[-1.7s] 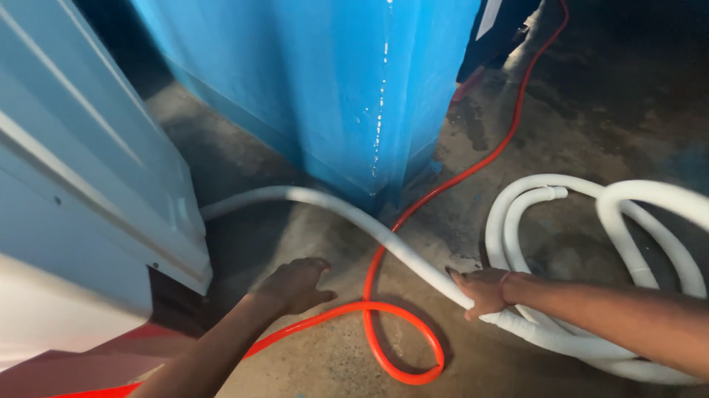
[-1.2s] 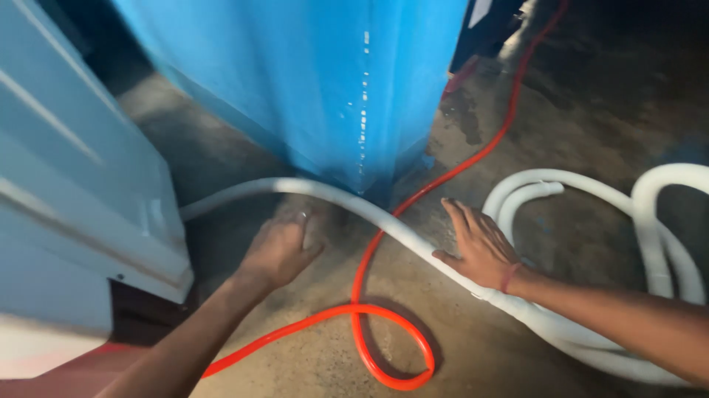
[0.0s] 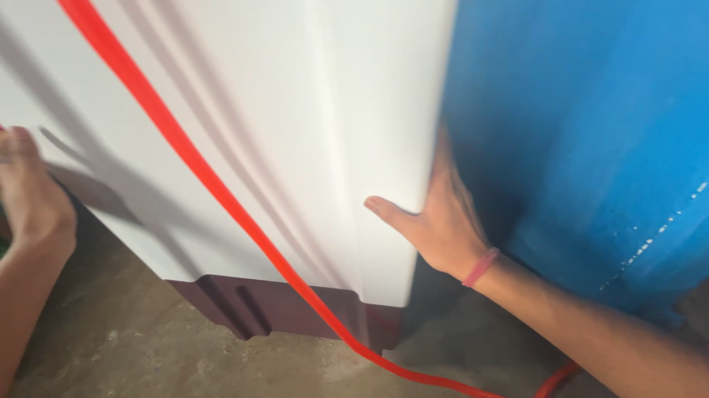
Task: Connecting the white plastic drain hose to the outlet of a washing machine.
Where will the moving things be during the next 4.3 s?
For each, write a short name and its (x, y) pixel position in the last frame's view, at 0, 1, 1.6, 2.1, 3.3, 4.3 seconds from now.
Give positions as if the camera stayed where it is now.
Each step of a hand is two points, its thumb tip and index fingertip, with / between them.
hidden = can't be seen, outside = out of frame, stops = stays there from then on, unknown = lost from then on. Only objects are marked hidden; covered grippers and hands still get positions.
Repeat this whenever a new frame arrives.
white washing machine with maroon base: (255, 155) (269, 142) (303, 144) (305, 157) (320, 165) (329, 159)
left hand: (11, 142)/(33, 133) (25, 154)/(72, 166) (67, 182)/(109, 195) (80, 186)/(93, 185) (129, 245)/(160, 245) (403, 228)/(332, 134)
right hand: (369, 203)/(423, 110) (412, 187)/(438, 158) (496, 181)/(498, 167) (497, 206)/(493, 177) (560, 200)/(548, 182) (556, 206)/(559, 169)

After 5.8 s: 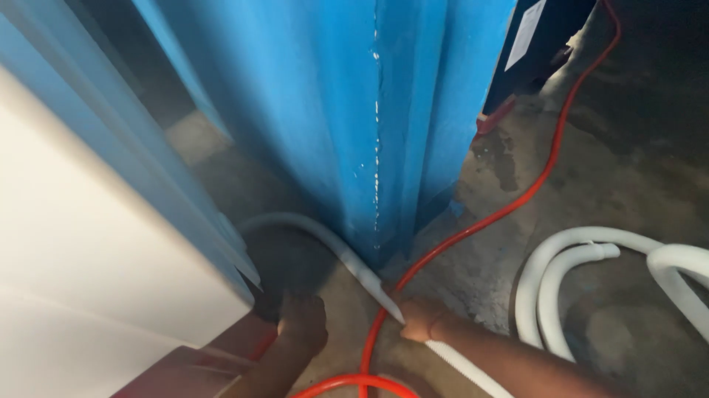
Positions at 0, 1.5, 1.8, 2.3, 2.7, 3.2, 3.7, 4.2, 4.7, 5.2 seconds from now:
white corrugated drain hose: (476, 374) outside outside outside outside outside outside (707, 251) outside (705, 234)
left hand: (321, 328)/(313, 303) (514, 369)/(506, 353) (567, 387)/(557, 366) outside/(669, 320) outside/(642, 363) outside outside outside/(706, 297) outside/(688, 286) outside/(681, 278)
right hand: (406, 332)/(386, 281) (658, 348)/(644, 323) outside outside outside outside outside/(675, 393) outside/(564, 377) outside outside/(554, 377)

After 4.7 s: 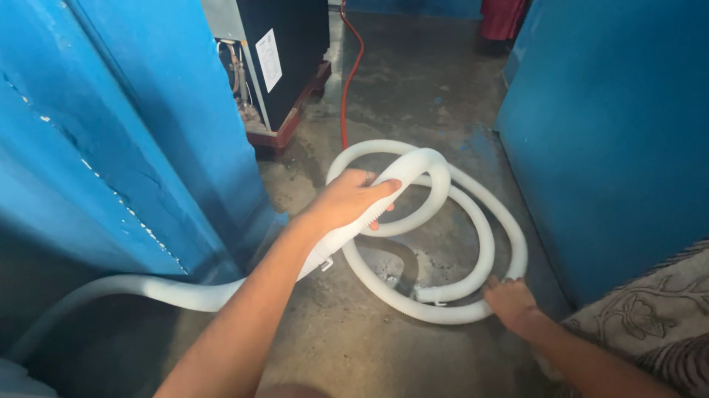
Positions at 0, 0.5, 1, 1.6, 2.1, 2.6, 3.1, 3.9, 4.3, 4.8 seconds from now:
white corrugated drain hose: (421, 163) (410, 158) (388, 145) (371, 139) (379, 128) (375, 115) (365, 130) (403, 155) (439, 174) (431, 177)
left hand: (397, 185)/(389, 195) (389, 180)/(384, 191) (375, 168)/(375, 182) (354, 159)/(359, 182) (349, 155)/(363, 173) (341, 144)/(349, 167) (330, 140)/(338, 160) (392, 219)/(387, 223) (425, 296)/(411, 276) (382, 307)/(385, 294)
right hand: (490, 301)/(484, 294) (400, 327)/(387, 307) (486, 295)/(474, 276) (441, 335)/(430, 331) (398, 337)/(396, 299) (476, 310)/(459, 292) (417, 323)/(410, 300) (541, 161)/(563, 119) (568, 68)/(615, 4) (586, 54)/outside

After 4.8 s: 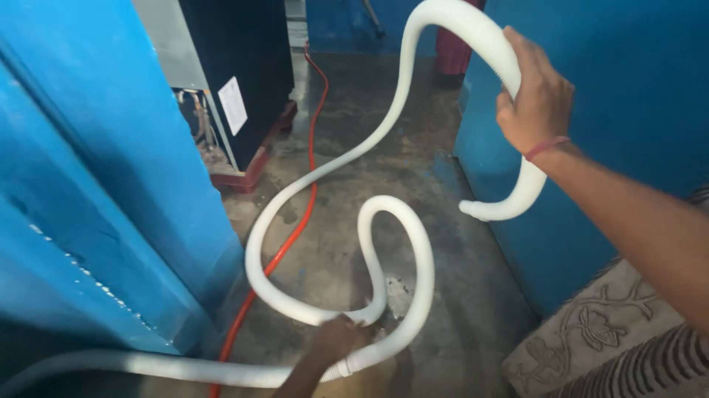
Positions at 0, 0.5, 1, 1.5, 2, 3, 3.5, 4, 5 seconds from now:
white corrugated drain hose: (388, 206) (394, 207) (401, 215) (403, 180) (419, 179) (445, 56) outside hidden hidden
left hand: (358, 336)/(360, 323) (376, 286)/(373, 307) (458, 301)/(438, 291) (440, 248)/(434, 236) (424, 264)/(424, 246) (375, 150)/(406, 169) outside unknown
right hand: (506, 91)/(509, 31) (492, 92)/(501, 49) (442, 122)/(434, 82) (432, 165)/(427, 137) (413, 109)/(407, 125) (419, 9)/(421, 17) outside unknown

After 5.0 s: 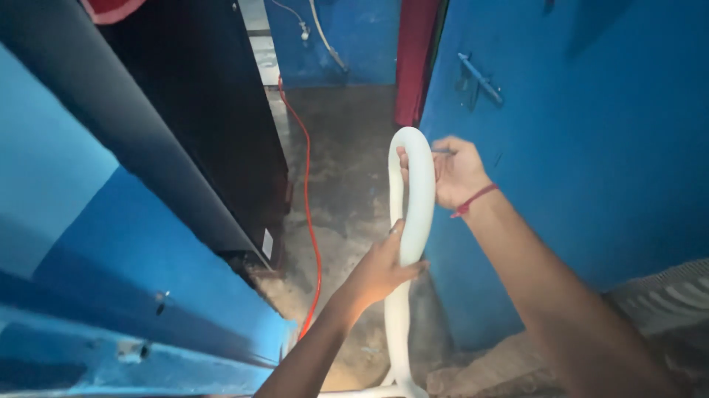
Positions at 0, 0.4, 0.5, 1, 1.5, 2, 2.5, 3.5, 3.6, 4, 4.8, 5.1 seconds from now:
white corrugated drain hose: (419, 216) (425, 137) (428, 123) (444, 33) (373, 22) outside outside outside outside outside outside outside
left hand: (425, 266)/(413, 224) (425, 232)/(413, 205) (422, 228)/(407, 204) (400, 196)/(396, 183) outside outside (361, 14)/outside outside outside outside outside outside
right hand: (429, 143)/(399, 148) (435, 30)/(412, 54) (437, 8)/(414, 32) outside (380, 50)/(376, 38) outside/(362, 2) outside outside outside outside outside outside

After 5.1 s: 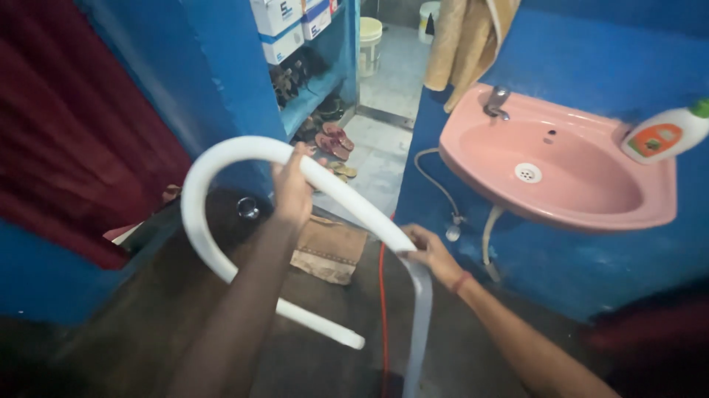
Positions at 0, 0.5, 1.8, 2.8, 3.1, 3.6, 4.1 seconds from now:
white corrugated drain hose: (299, 164) (282, 84) (298, 6) (428, 6) (436, 27) (444, 67) (438, 115)
left hand: (300, 149)/(299, 150) (357, 165)/(334, 145) (342, 24)/(345, 29) (397, 49)/(393, 54) (403, 53)/(405, 58) (408, 76)/(406, 76) (405, 118)/(404, 116)
right hand: (401, 252)/(396, 236) (318, 112)/(314, 106) (336, 52)/(344, 35) (410, 17)/(414, 20) (426, 29)/(426, 33) (419, 70)/(427, 76) (416, 115)/(428, 122)

